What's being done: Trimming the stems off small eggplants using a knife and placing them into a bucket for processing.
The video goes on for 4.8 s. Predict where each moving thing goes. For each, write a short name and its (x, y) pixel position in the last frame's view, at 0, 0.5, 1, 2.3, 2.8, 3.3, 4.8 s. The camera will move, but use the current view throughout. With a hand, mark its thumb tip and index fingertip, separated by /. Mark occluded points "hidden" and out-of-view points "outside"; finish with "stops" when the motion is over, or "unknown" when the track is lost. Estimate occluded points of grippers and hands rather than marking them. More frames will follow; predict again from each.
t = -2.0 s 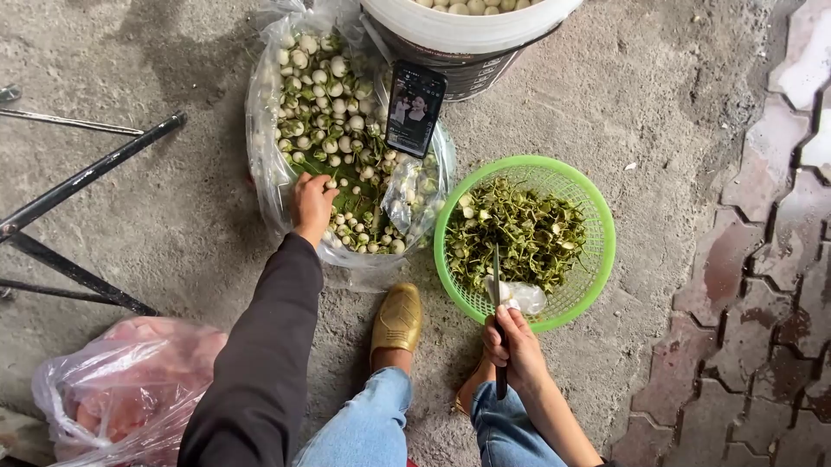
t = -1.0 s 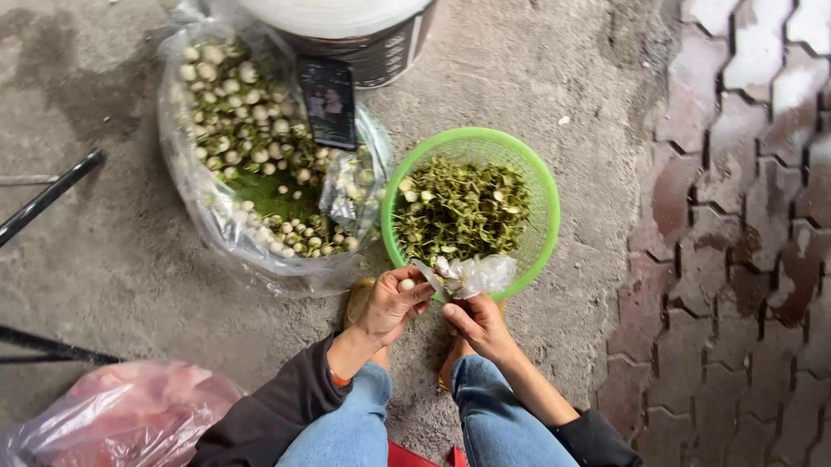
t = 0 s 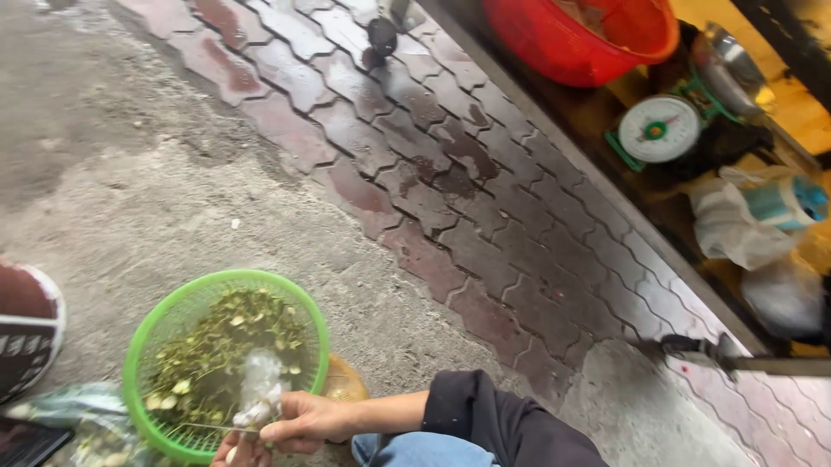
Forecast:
black-handled knife: (247, 431) (266, 439) (281, 415) (311, 391) (290, 408) (264, 429) (300, 407)
small white eggplant: (247, 435) (257, 444) (266, 426) hidden hidden hidden hidden
small white eggplant: hidden hidden hidden hidden hidden (167, 454) (233, 447)
left hand: (265, 424)/(261, 415) (260, 435)/(263, 433) (266, 431)/(265, 412) outside outside (169, 460)/(147, 448) (233, 457)/(228, 432)
right hand: (266, 437)/(242, 439) (272, 447)/(257, 430) (282, 413)/(276, 411) (290, 383)/(311, 392) unknown

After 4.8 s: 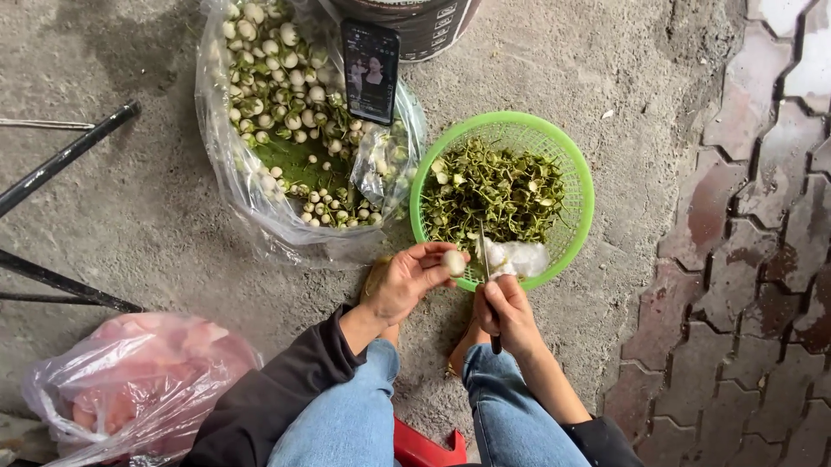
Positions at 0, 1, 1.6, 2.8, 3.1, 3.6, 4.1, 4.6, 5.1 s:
black-handled knife: (488, 287) (475, 300) (462, 297) (474, 297) (480, 288) (470, 286) (464, 294) (456, 290) (472, 305)
small white eggplant: hidden hidden (439, 261) (453, 275) (419, 270) hidden hidden hidden hidden
small white eggplant: hidden hidden hidden hidden hidden (320, 177) (396, 220) (446, 274) (453, 280)
left hand: (450, 269)/(457, 248) (329, 199)/(318, 186) (437, 266)/(436, 249) (457, 281)/(454, 266) (417, 263)/(419, 257) (331, 180)/(323, 175) (392, 227)/(396, 209) (449, 278)/(448, 264) (457, 284)/(461, 278)
right hand: (487, 284)/(481, 297) (472, 275)/(468, 297) (455, 294)/(453, 304) (473, 292)/(467, 302) (480, 281)/(477, 294) (468, 276)/(470, 300) (459, 283)/(461, 306) (456, 292)/(455, 299) (476, 286)/(467, 282)

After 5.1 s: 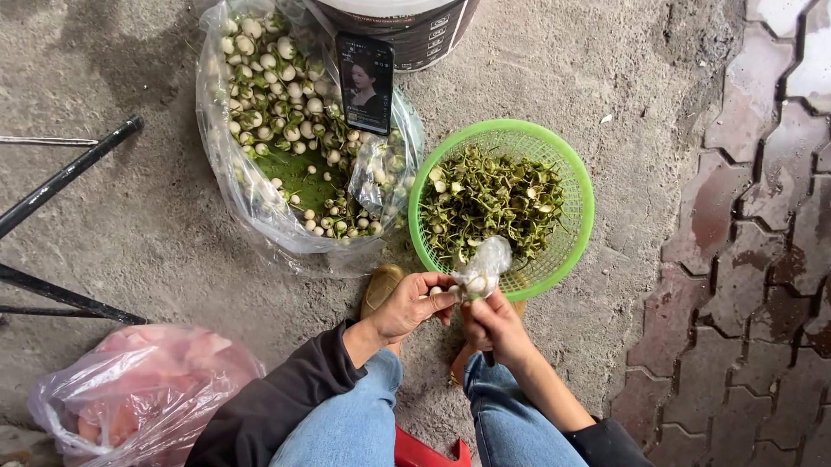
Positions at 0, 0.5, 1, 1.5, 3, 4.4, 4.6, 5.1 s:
black-handled knife: (474, 317) (474, 305) (459, 319) (473, 316) (480, 272) (473, 304) (486, 310) (484, 304)
small white eggplant: (454, 292) (440, 265) (440, 276) (436, 274) hidden hidden hidden hidden
small white eggplant: hidden hidden hidden hidden (383, 191) (457, 277) (442, 283) hidden
left hand: (459, 296)/(463, 290) (436, 268)/(447, 257) (437, 274)/(442, 271) (436, 267)/(438, 268) (381, 201)/(386, 189) (454, 279)/(460, 270) (439, 276)/(451, 268) (328, 156)/(323, 157)
right hand: (477, 297)/(469, 293) (473, 291)/(471, 305) (458, 306)/(443, 289) (468, 291)/(455, 287) (480, 297)/(474, 289) (476, 307)/(466, 304) (480, 301)/(472, 296) (477, 287)/(479, 314)

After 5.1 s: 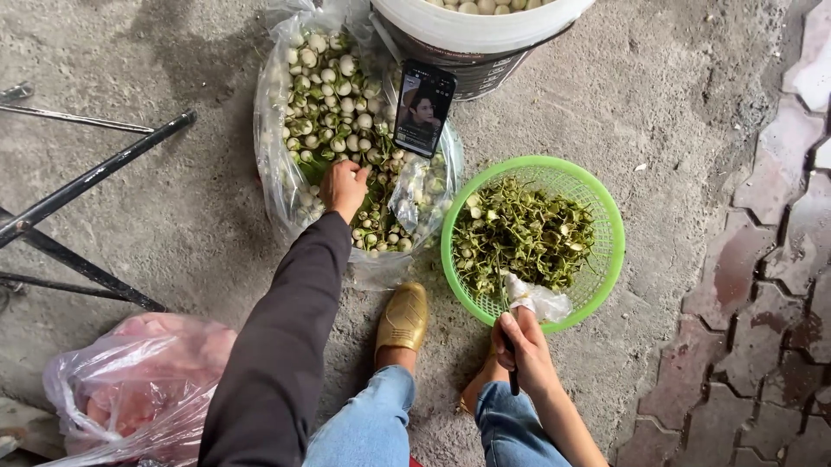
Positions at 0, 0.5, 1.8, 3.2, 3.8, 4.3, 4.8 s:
black-handled knife: (508, 332) (505, 333) (485, 339) (504, 325) (485, 343) (482, 335) (502, 327)
small white eggplant: (362, 171) (360, 179) (481, 307) hidden hidden hidden hidden
small white eggplant: hidden hidden hidden (369, 199) (469, 308) (473, 316) (478, 308)
left hand: (364, 168)/(358, 169) (366, 185)/(357, 177) (476, 307)/(481, 301) (372, 203)/(369, 195) (464, 312)/(465, 301) (483, 326)/(478, 315) (480, 306)/(487, 301)
right hand: (503, 314)/(501, 341) (500, 318)/(496, 319) (492, 337)/(481, 324) (503, 314)/(494, 303) (482, 336)/(480, 356) (486, 340)/(482, 328) (506, 325)/(500, 323)

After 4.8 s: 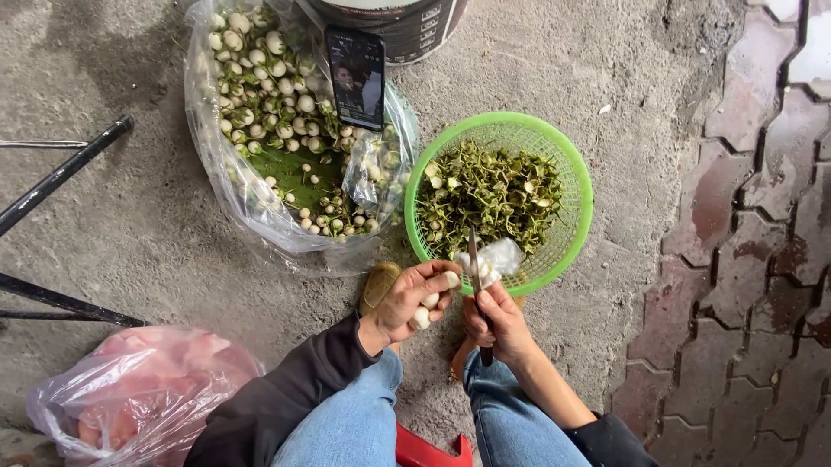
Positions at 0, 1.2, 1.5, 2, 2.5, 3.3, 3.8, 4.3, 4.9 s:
black-handled knife: (478, 294) (542, 301) (557, 303) (556, 303) (551, 305) (542, 303) (544, 296) (539, 298) (526, 297)
left hand: (450, 276)/(458, 270) (274, 27)/(266, 19) (287, 47)/(268, 26) (288, 65)/(271, 54) (294, 103)/(279, 86) (328, 227)/(340, 218) unknown

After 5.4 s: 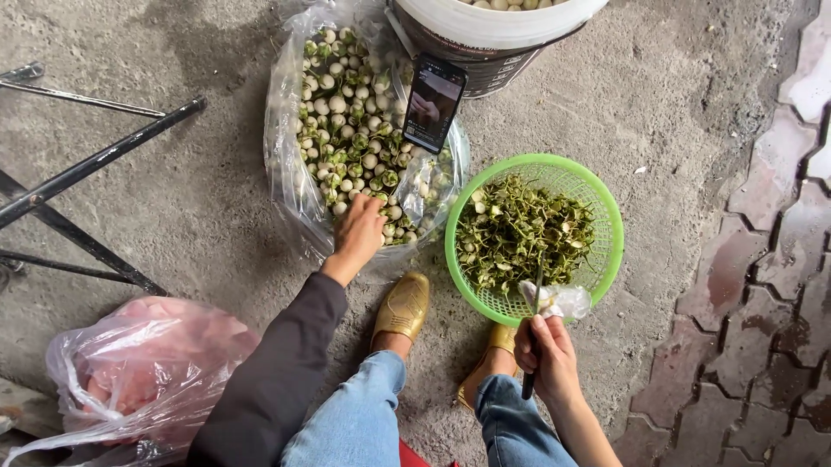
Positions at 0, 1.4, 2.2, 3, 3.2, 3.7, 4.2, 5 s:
black-handled knife: (534, 324) (501, 324) (511, 324) (513, 310) (514, 311) (502, 328) (499, 332) (494, 316)
small white eggplant: hidden (485, 304) (464, 290) hidden hidden hidden hidden hidden
small white eggplant: hidden hidden hidden hidden (349, 210) (476, 285) (492, 309) (489, 305)
left hand: (384, 220)/(380, 209) (489, 306)/(493, 290) (462, 293)/(468, 275) (373, 235)/(366, 227) (361, 218)/(355, 210) (476, 290)/(480, 269) (497, 321)/(497, 300) (490, 308)/(498, 303)
right hand: (534, 318)/(527, 309) (501, 310)/(499, 306) (508, 304)/(501, 322) (516, 303)/(514, 315) (516, 303)/(517, 314) (503, 321)/(499, 333) (497, 333)/(500, 344) (493, 326)/(497, 320)

